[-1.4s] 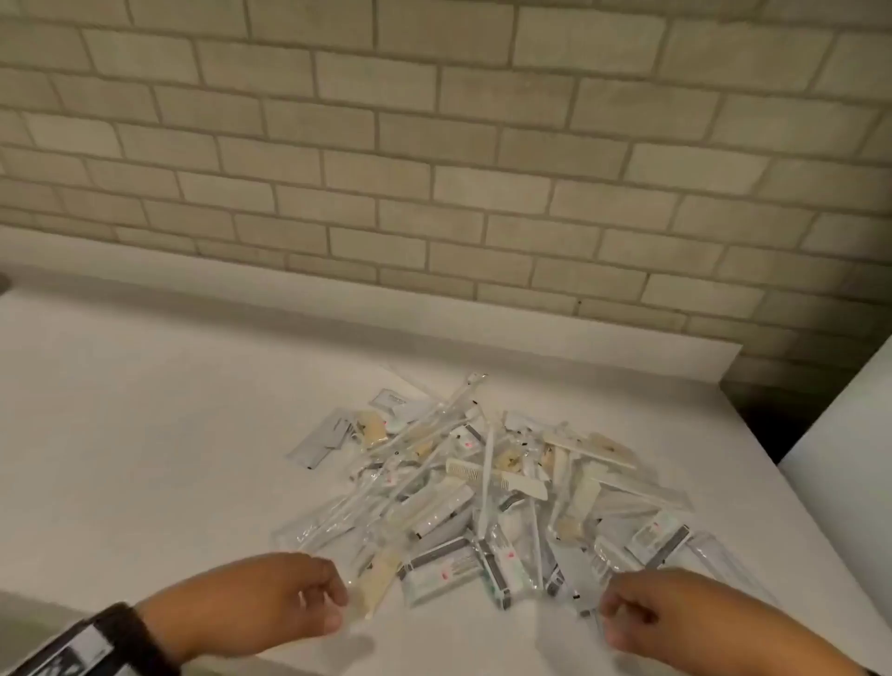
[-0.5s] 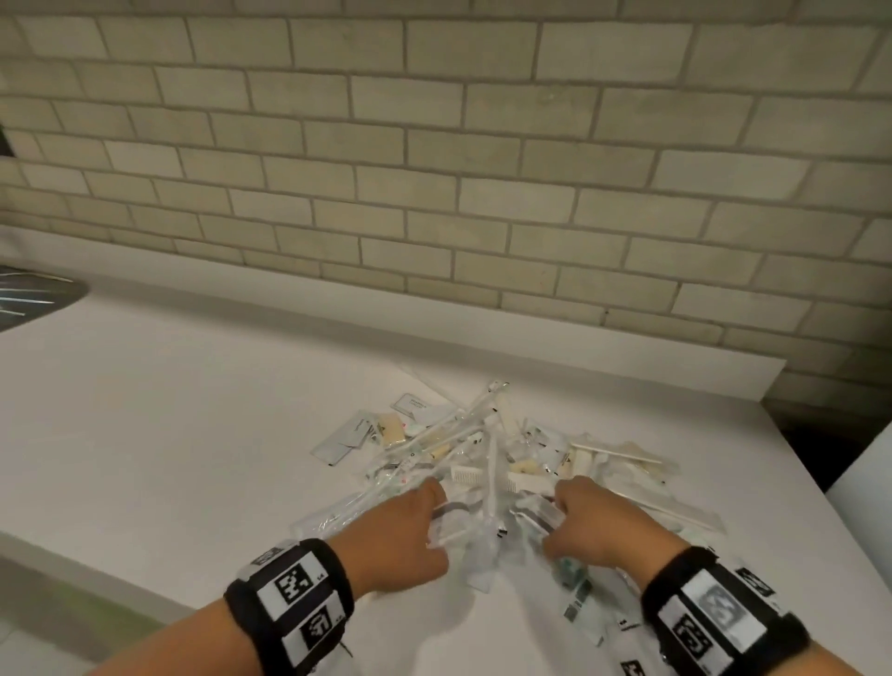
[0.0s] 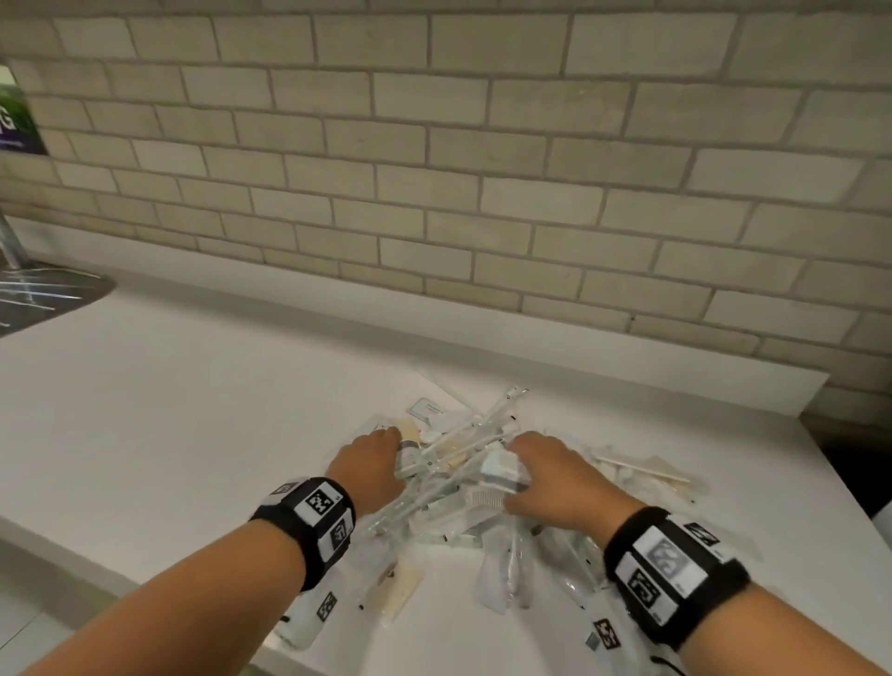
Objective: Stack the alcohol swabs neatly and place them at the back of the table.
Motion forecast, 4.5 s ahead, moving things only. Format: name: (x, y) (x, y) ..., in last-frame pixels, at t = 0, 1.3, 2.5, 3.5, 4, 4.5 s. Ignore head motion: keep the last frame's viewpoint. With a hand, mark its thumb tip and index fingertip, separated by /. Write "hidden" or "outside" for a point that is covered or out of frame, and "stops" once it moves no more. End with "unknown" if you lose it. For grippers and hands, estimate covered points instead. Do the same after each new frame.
stack of teal and white alcohol swab packs: (407, 459) (441, 470) (438, 482) (313, 446) (377, 462) (305, 439)
left hand: (406, 474)/(400, 443) (439, 487)/(447, 451) (427, 491)/(450, 459) (296, 454)/(336, 426) (362, 471)/(403, 446) (296, 463)/(318, 424)
right hand: (503, 502)/(498, 467) (521, 467)/(519, 439) (497, 413)/(504, 408) (396, 407)/(396, 393) (431, 463)/(447, 425) (351, 426)/(366, 395)

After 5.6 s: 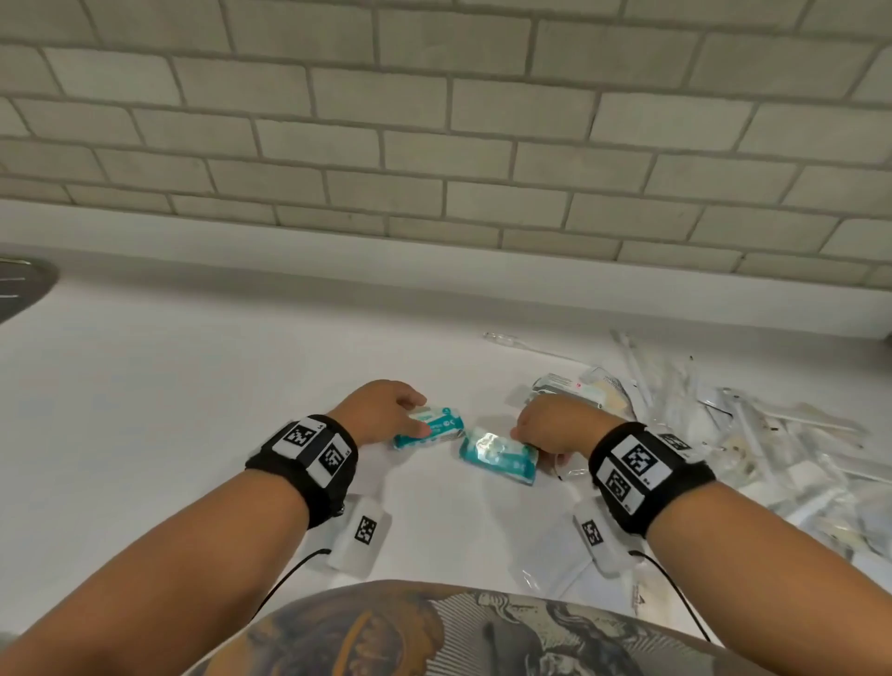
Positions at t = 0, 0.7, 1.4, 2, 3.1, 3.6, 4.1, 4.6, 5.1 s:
stack of teal and white alcohol swab packs: (429, 428) (446, 442) (455, 453) stops
teal and white alcohol swab pack: (499, 454) (449, 439) hidden hidden hidden hidden hidden hidden hidden
teal and white alcohol swab pack: (564, 392) (564, 392) (505, 413) (498, 426) hidden hidden hidden hidden hidden
teal and white alcohol swab pack: hidden hidden hidden hidden (555, 411) (503, 390) (455, 428) hidden hidden
teal and white alcohol swab pack: hidden hidden hidden hidden hidden (577, 422) (558, 408) (540, 395) (464, 415)
left hand: (425, 430)/(422, 401) (442, 479)/(444, 414) (439, 472)/(442, 439) (437, 476)/(441, 443) (445, 478)/(445, 443) (446, 479)/(444, 443) (452, 465)/(451, 408) (452, 464)/(450, 432) (451, 463)/(455, 420)
right hand: (513, 431)/(532, 453) (452, 468)/(452, 412) (502, 409)/(498, 396) (519, 436)/(492, 412) (527, 399)/(555, 367) (503, 389)/(506, 377) (488, 368)/(505, 377) (535, 398)/(539, 384) (471, 395)/(456, 397)

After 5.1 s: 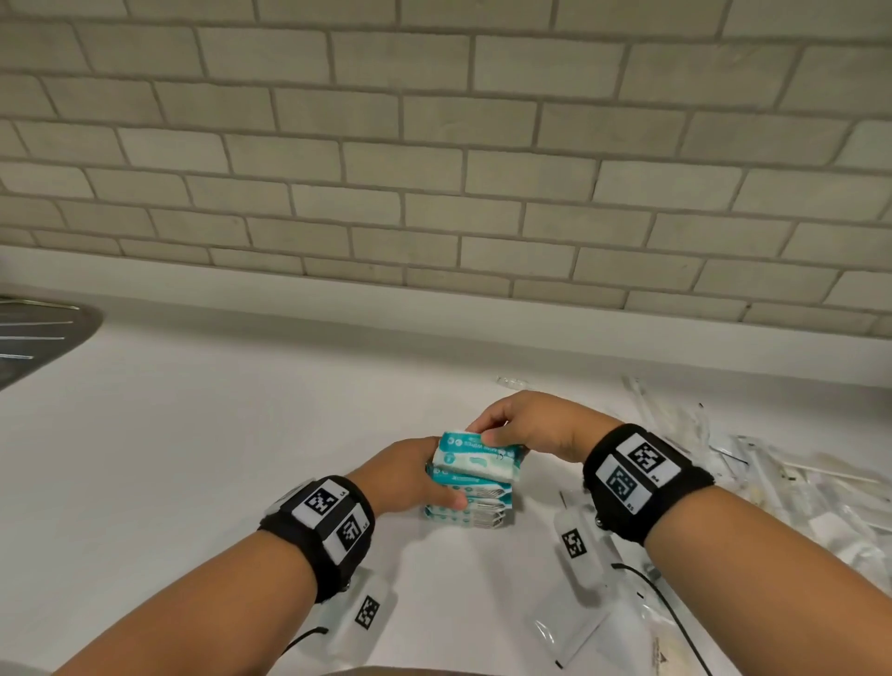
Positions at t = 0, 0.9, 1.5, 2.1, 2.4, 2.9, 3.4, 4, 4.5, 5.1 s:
stack of teal and white alcohol swab packs: (470, 495) (467, 498) (468, 486) (467, 472) (469, 475) (470, 473) (467, 473) (467, 468) (468, 450) (468, 437)
left hand: (464, 506)/(468, 463) (465, 506)/(462, 467) (447, 427)/(446, 469) (466, 511)/(434, 416) (460, 530)/(428, 432) (472, 526)/(440, 439) (455, 524)/(432, 406) (457, 516)/(441, 411) (469, 423)/(444, 442) (453, 403)/(449, 441)
right hand: (484, 437)/(469, 439) (460, 482)/(473, 430) (488, 412)/(507, 434) (489, 524)/(491, 414) (490, 535)/(517, 432) (472, 527)/(499, 444) (491, 530)/(489, 407) (483, 513)/(476, 420) (476, 430)/(486, 448) (475, 415)/(483, 449)

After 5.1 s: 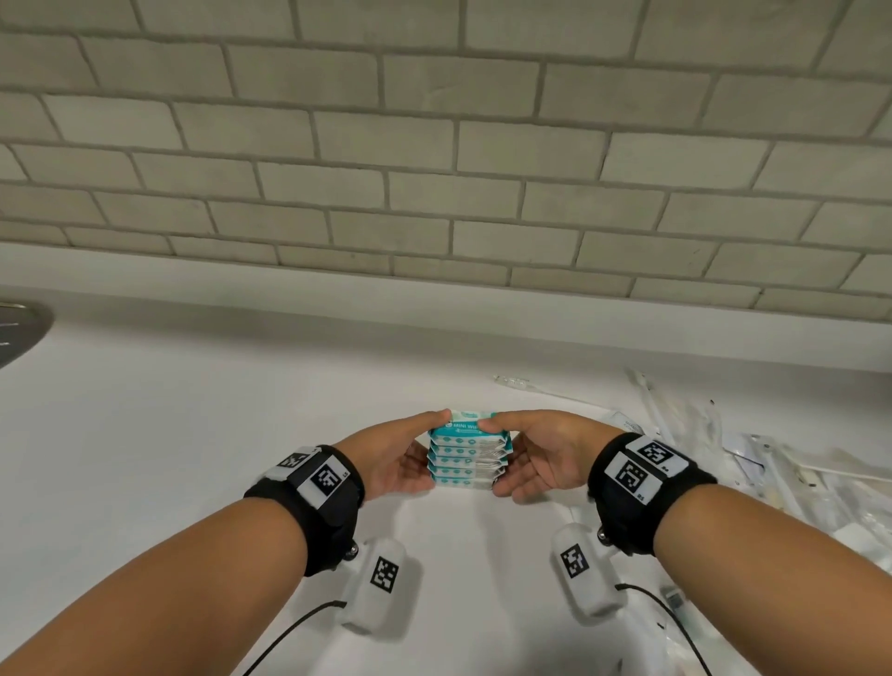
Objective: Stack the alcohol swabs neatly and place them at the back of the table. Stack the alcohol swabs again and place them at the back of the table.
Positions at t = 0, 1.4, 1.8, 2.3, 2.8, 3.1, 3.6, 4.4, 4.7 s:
stack of teal and white alcohol swab packs: (468, 450) (449, 319) stops
left hand: (451, 416)/(447, 454) (414, 328)/(417, 328) (425, 327)/(423, 334) (426, 292)/(426, 284) (424, 302)/(431, 292) (424, 291)/(417, 273) (566, 469)/(565, 451) (734, 614)/(705, 548) (728, 615)/(717, 556)
right hand: (476, 429)/(485, 462) (478, 289)/(476, 326) (469, 300)/(457, 320) (462, 299)/(461, 281) (465, 298)/(465, 292) (485, 325)/(489, 298) (726, 496)/(708, 483) (825, 559)/(785, 550) (719, 544)/(690, 500)

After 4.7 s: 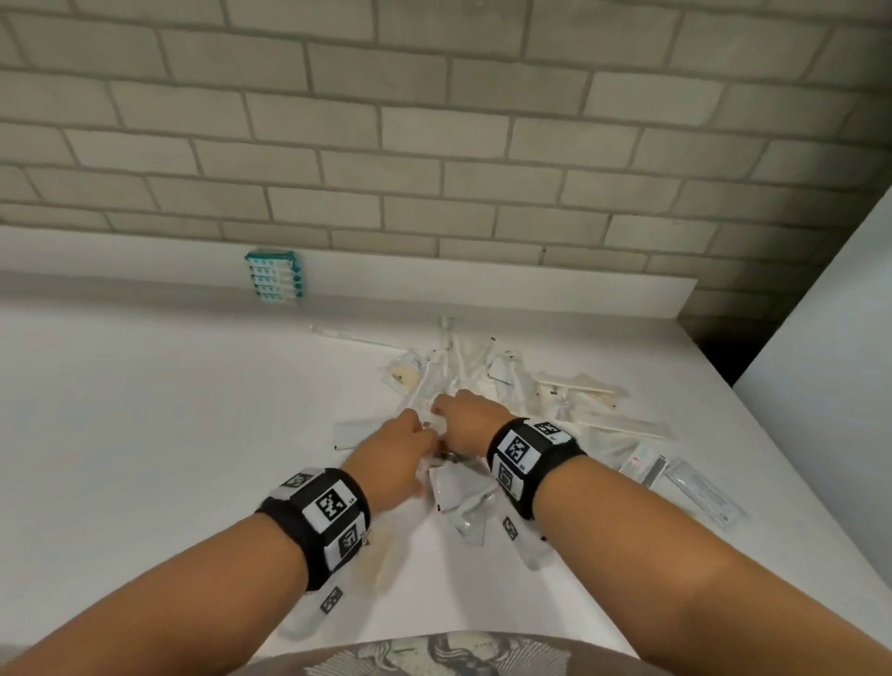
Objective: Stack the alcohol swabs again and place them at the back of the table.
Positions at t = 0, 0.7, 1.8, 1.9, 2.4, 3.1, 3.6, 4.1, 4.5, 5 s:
stack of teal and white alcohol swab packs: hidden hidden (535, 416) (534, 417) (520, 425) (516, 428) (464, 430) (261, 452) (226, 453) (217, 416)
left hand: (425, 488)/(432, 448) (432, 484)/(429, 426) (556, 430)/(522, 403) (556, 434)/(519, 403) (530, 447)/(503, 415) (519, 432)/(515, 405) (460, 441)/(467, 403) (245, 482)/(265, 432) (225, 430)/(193, 444) (200, 437)/(218, 408)
right hand: (439, 440)/(432, 411) (477, 451)/(465, 411) (648, 479)/(623, 454) (647, 475)/(624, 449) (591, 499)/(580, 452) (600, 521)/(556, 484) (585, 493)/(575, 462) (357, 443)/(358, 403) (297, 417)/(312, 351) (225, 459)/(251, 452)

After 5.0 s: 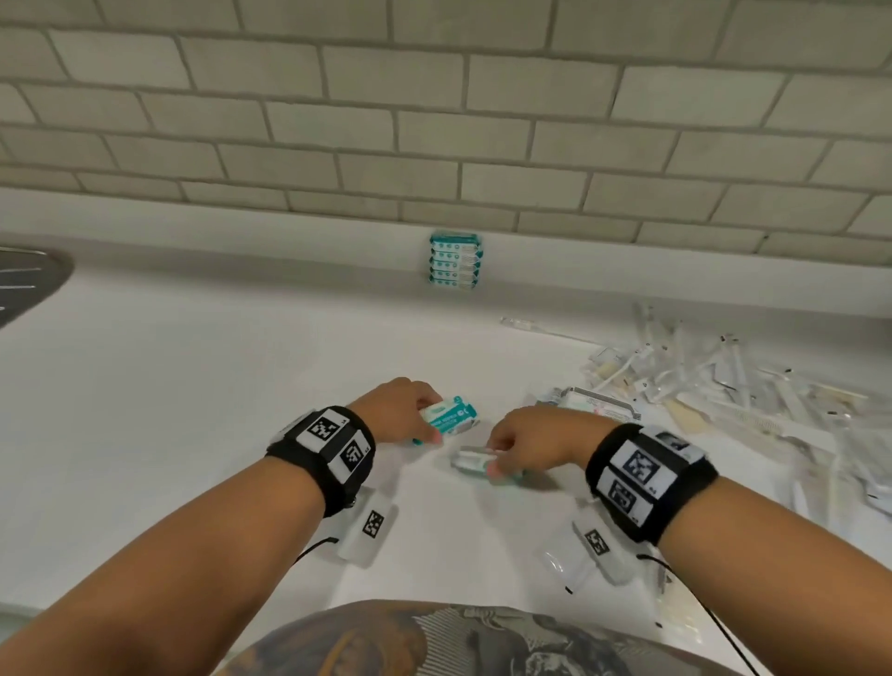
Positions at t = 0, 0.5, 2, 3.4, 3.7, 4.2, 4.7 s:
stack of teal and white alcohol swab packs: (447, 417) (445, 425) (466, 438) (461, 433) (464, 434) (473, 444) (450, 446)
teal and white alcohol swab pack: (482, 463) (505, 420) hidden hidden hidden hidden hidden
teal and white alcohol swab pack: hidden hidden (573, 374) (460, 420) hidden hidden hidden
teal and white alcohol swab pack: hidden hidden (565, 409) (571, 399) (526, 399) (464, 417) (443, 420)
left hand: (439, 439)/(440, 407) (432, 444)/(440, 410) (454, 464)/(452, 423) (451, 452)/(451, 419) (450, 453)/(450, 417) (453, 455)/(446, 420) (452, 454)/(443, 423)
right hand: (490, 470)/(500, 461) (503, 442)/(518, 413) (567, 399)/(585, 365) (578, 421)/(590, 386) (525, 391)/(524, 388) (470, 397)/(461, 390) (451, 446)/(449, 433)

